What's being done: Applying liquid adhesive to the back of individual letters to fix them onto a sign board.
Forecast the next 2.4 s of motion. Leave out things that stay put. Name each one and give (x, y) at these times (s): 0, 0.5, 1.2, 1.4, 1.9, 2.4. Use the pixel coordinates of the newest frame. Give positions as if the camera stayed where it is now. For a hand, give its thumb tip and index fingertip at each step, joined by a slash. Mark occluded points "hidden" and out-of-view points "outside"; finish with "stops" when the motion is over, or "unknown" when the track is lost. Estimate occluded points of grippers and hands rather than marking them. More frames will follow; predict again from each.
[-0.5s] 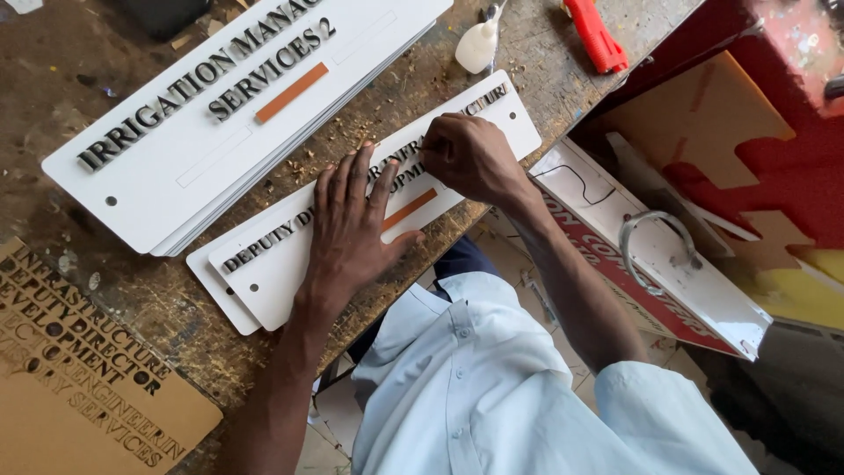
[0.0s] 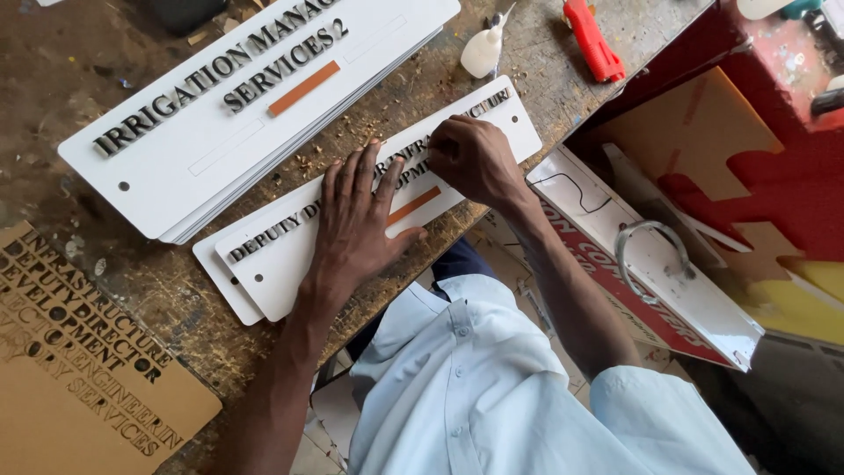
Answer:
right hand: (428, 153)/(430, 150) (439, 147)/(427, 146) (439, 81)/(420, 88) (399, 96)/(389, 92) (379, 111)/(370, 102) (380, 114)/(379, 102)

